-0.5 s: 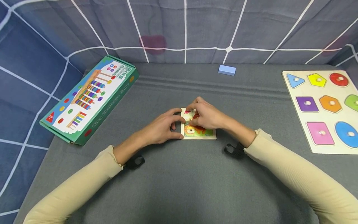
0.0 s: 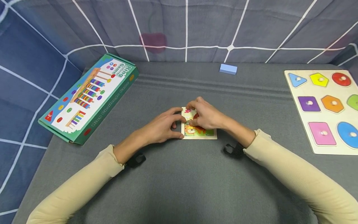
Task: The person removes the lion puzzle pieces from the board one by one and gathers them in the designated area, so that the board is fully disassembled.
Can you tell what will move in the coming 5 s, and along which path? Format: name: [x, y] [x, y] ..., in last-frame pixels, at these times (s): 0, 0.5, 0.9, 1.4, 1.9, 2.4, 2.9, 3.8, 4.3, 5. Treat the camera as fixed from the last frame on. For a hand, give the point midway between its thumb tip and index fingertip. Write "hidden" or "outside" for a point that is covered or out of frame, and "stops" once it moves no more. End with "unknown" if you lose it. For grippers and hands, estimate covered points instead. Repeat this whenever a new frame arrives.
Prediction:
jigsaw corner piece with pink bird: [189, 114] [189, 113] [189, 113] [190, 112] [196, 112] [208, 114] [220, 113] [228, 111] stops
right hand: [187, 117] [187, 117] [186, 115] [186, 112] [192, 112] [205, 115] [217, 113] [227, 111] [218, 109] [192, 117]

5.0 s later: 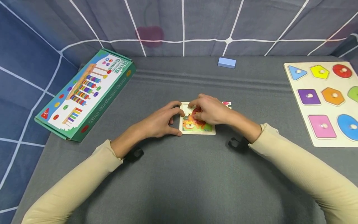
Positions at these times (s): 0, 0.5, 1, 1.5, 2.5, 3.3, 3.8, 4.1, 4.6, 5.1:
jigsaw edge piece with top of red mane: [196, 109] [196, 108] [195, 108] [195, 108] [197, 109] [220, 108] [240, 106] stops
right hand: [190, 113] [190, 113] [190, 110] [191, 110] [193, 111] [218, 108] [238, 105] [239, 106] stops

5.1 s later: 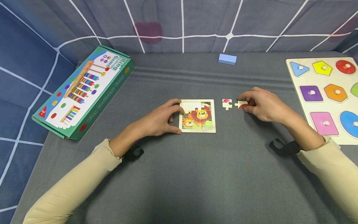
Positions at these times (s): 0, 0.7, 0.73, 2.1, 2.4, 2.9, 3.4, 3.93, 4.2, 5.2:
jigsaw corner piece with dark foliage and mane: [206, 106] [206, 106] [206, 106] [207, 108] [207, 107] [206, 107] [205, 106] [209, 107] [214, 108] [247, 112]
right hand: [241, 104] [211, 112] [209, 112] [203, 107] [202, 107] [202, 107] [202, 104] [206, 108] [211, 110] [245, 113]

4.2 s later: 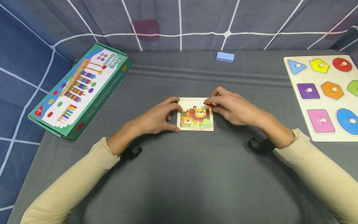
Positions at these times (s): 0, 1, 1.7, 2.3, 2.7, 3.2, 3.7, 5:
jigsaw corner piece with dark foliage and mane: [211, 106] [245, 110] [255, 107] [255, 106] [256, 106] [255, 106] hidden [255, 105]
right hand: [209, 108] [242, 111] [254, 106] [255, 102] [254, 103] [254, 102] [233, 105] [185, 117]

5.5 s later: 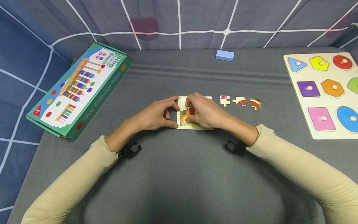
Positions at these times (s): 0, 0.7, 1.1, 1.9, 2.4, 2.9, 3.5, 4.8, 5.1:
jigsaw edge piece with orange cub's head: [186, 113] [187, 112] [187, 110] [195, 109] [199, 110] [204, 107] [220, 110] [226, 114] [226, 114]
right hand: [185, 115] [185, 113] [185, 112] [194, 107] [196, 111] [200, 107] [216, 111] [224, 114] [225, 113]

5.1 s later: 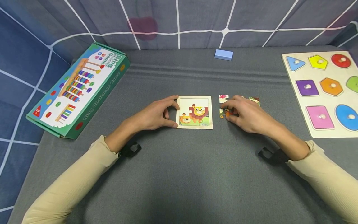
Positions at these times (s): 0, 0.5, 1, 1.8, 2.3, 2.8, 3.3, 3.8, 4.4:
jigsaw piece with lion's face: [194, 112] [194, 112] [194, 112] [194, 112] [195, 111] [195, 110] [192, 113] [194, 111] [204, 111]
right hand: [224, 113] [227, 112] [227, 113] [200, 113] [191, 113] [191, 112] [188, 113] [191, 112] [201, 111]

